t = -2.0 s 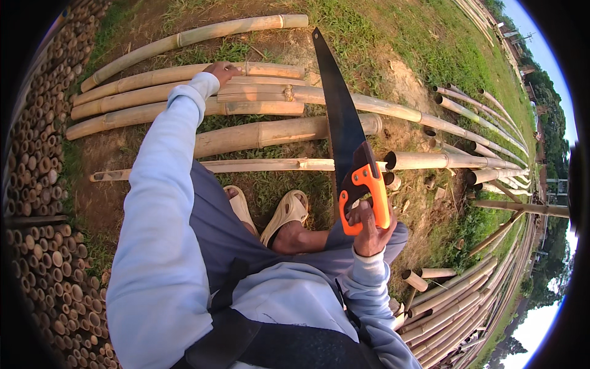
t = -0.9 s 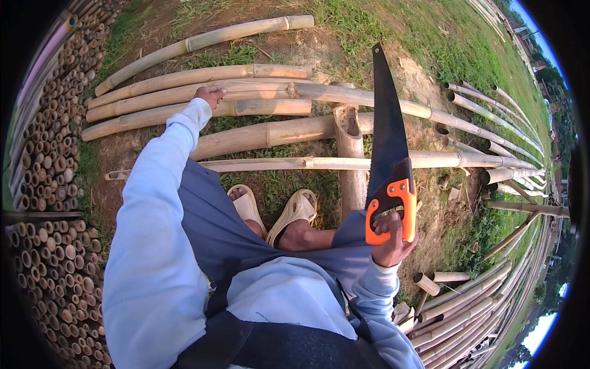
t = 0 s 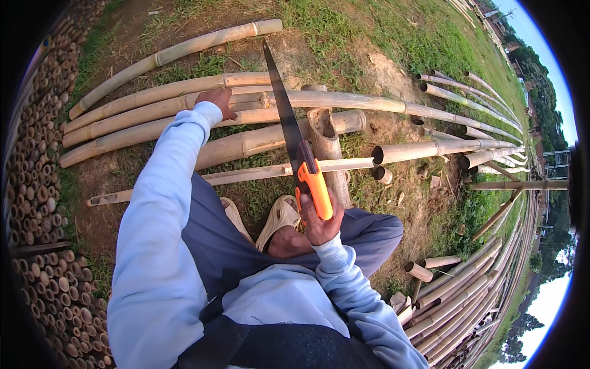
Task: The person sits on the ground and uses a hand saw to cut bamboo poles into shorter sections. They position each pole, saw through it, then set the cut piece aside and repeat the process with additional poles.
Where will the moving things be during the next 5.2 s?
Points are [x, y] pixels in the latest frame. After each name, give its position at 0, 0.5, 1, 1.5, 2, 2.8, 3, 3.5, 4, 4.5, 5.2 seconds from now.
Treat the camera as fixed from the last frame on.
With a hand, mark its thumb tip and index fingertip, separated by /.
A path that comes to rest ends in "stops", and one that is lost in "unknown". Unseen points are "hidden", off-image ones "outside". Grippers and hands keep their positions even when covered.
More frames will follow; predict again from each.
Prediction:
hand saw with orange handle: [295, 143] [294, 159] [294, 164] [283, 95] [284, 96] [291, 157] [285, 94] [284, 94] [284, 96] [283, 90] [296, 182]
left hand: [234, 116]/[226, 95] [230, 114]/[223, 102] [229, 117]/[223, 103] [231, 115]/[226, 100] [232, 113]/[225, 102] [228, 116]/[222, 103] [232, 113]/[227, 98] [233, 111]/[227, 99] [232, 113]/[226, 97] [235, 114]/[229, 101] [226, 118]/[220, 105]
right hand: [304, 197]/[307, 190] [300, 215]/[304, 209] [296, 204]/[297, 196] [277, 147]/[282, 148] [283, 150]/[286, 155] [296, 208]/[296, 198] [287, 151]/[290, 154] [285, 151]/[288, 155] [286, 154]/[289, 158] [287, 146]/[290, 151] [304, 232]/[304, 221]

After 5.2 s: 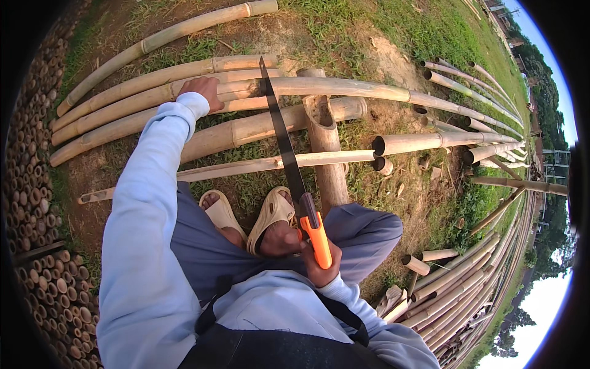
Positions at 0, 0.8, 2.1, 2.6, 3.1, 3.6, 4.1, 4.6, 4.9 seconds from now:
hand saw with orange handle: [293, 175] [277, 80] [279, 83] [291, 120] [293, 163] [288, 165] [278, 130] [273, 79] [291, 176]
long bamboo pole: [395, 93] [401, 94] [407, 102] [406, 98] [404, 95] [404, 96] [405, 93] [404, 96] [401, 90]
right hand: [301, 230]/[301, 218] [278, 135]/[282, 139] [283, 132]/[288, 140] [296, 179]/[300, 169] [298, 221]/[299, 210] [290, 220]/[292, 209] [277, 185]/[281, 177] [268, 128]/[274, 125] [297, 237]/[299, 227]

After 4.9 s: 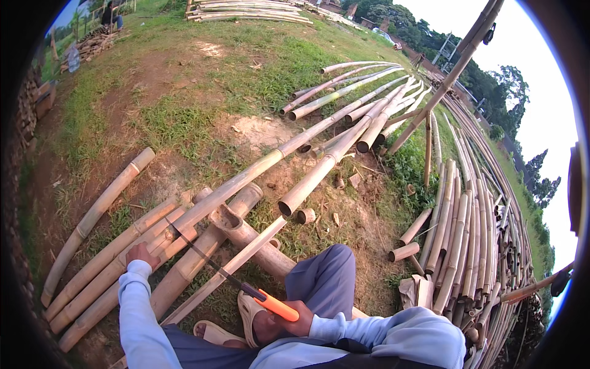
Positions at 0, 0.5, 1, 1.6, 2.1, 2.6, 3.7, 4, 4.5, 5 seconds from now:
hand saw with orange handle: [234, 280] [223, 271] [200, 242] [199, 241] [194, 241] [195, 243] [353, 278] [357, 293] [360, 277] [361, 270]
short bamboo piece: [157, 244] [159, 245] [164, 240] [169, 243] [168, 243] [162, 245] [270, 213] [443, 234] [396, 203] [396, 203]
left hand: [158, 260]/[147, 246] [158, 259]/[148, 247] [159, 256]/[151, 244] [162, 258]/[154, 248] [167, 262]/[156, 250] [159, 266]/[147, 254] [311, 221]/[302, 222] [384, 255]/[384, 228] [220, 216]/[207, 190] [212, 218]/[203, 203]
right hand: [270, 318]/[267, 310] [253, 305]/[251, 299] [225, 278]/[226, 275] [223, 278]/[224, 274] [222, 275]/[225, 274] [220, 280]/[222, 276] [336, 311]/[341, 302] [338, 314]/[342, 304] [349, 311]/[356, 298] [368, 274]/[375, 257]

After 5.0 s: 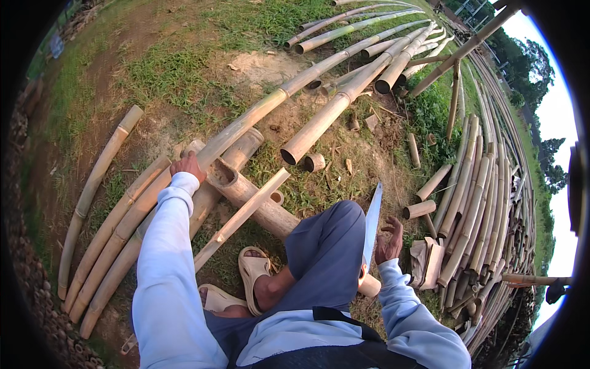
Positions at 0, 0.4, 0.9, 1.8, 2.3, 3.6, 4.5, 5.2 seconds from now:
long bamboo pole: [275, 99] [274, 94] [227, 151] [134, 220] [179, 164] [88, 346] [88, 346] [100, 203]
thin split bamboo strip: [219, 238] [219, 238] [219, 238] [193, 274] [202, 285] [117, 286] [101, 267] [102, 259]
left hand: [202, 174]/[191, 157] [185, 190]/[177, 174] [98, 339]/[82, 320] [122, 250]/[108, 239] [168, 193]/[158, 177] [103, 294]/[101, 302] [87, 277]/[90, 284] [152, 220]/[131, 194]
right hand: [378, 236]/[388, 218] [326, 174]/[326, 147] [345, 196]/[344, 174] [258, 212]/[251, 202] [266, 236]/[257, 222] [206, 237]/[196, 224] [151, 223]/[138, 211] [146, 213]/[135, 202]

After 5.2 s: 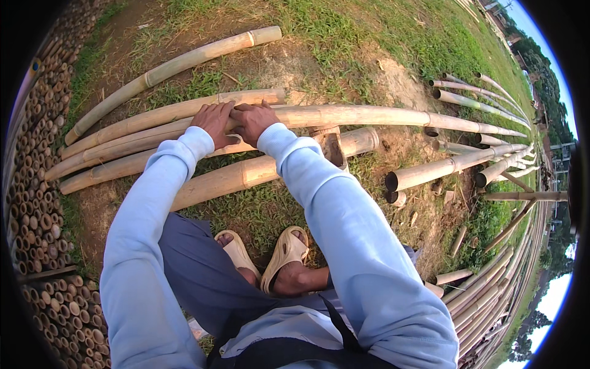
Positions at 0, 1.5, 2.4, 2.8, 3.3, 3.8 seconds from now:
hand saw with orange handle: hidden [386, 280] [412, 206] [338, 157] [336, 196] [334, 204]
long bamboo pole: [336, 115] [448, 161] [445, 167] [429, 155] [416, 154] [414, 151]
left hand: [237, 141]/[233, 101] [260, 133]/[255, 93] [267, 127]/[265, 107] [268, 129]/[265, 109] [266, 129]/[263, 108] [263, 131]/[261, 107]
right hand: [237, 130]/[233, 112] [352, 295]/[360, 293] [402, 269]/[400, 266] [335, 212]/[337, 205] [333, 249]/[336, 240] [330, 256]/[332, 254]

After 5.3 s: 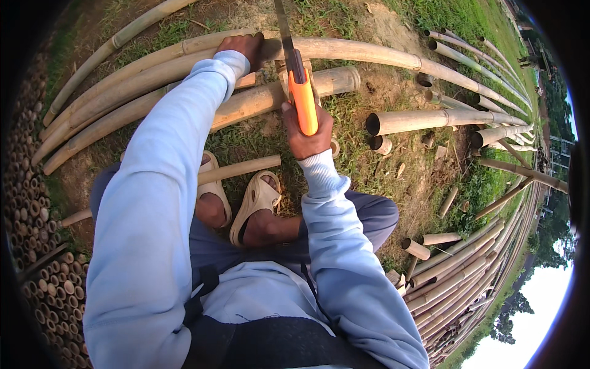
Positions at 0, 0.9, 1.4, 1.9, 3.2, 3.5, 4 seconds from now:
hand saw with orange handle: [290, 55] [294, 65] [295, 81] [296, 95] [294, 83] [296, 69] [295, 70]
right hand: [283, 114]/[289, 114] [292, 130]/[295, 132] [299, 143]/[300, 139] [298, 154]/[301, 152] [296, 149]/[299, 145] [297, 136]/[300, 139] [300, 136]/[302, 136]

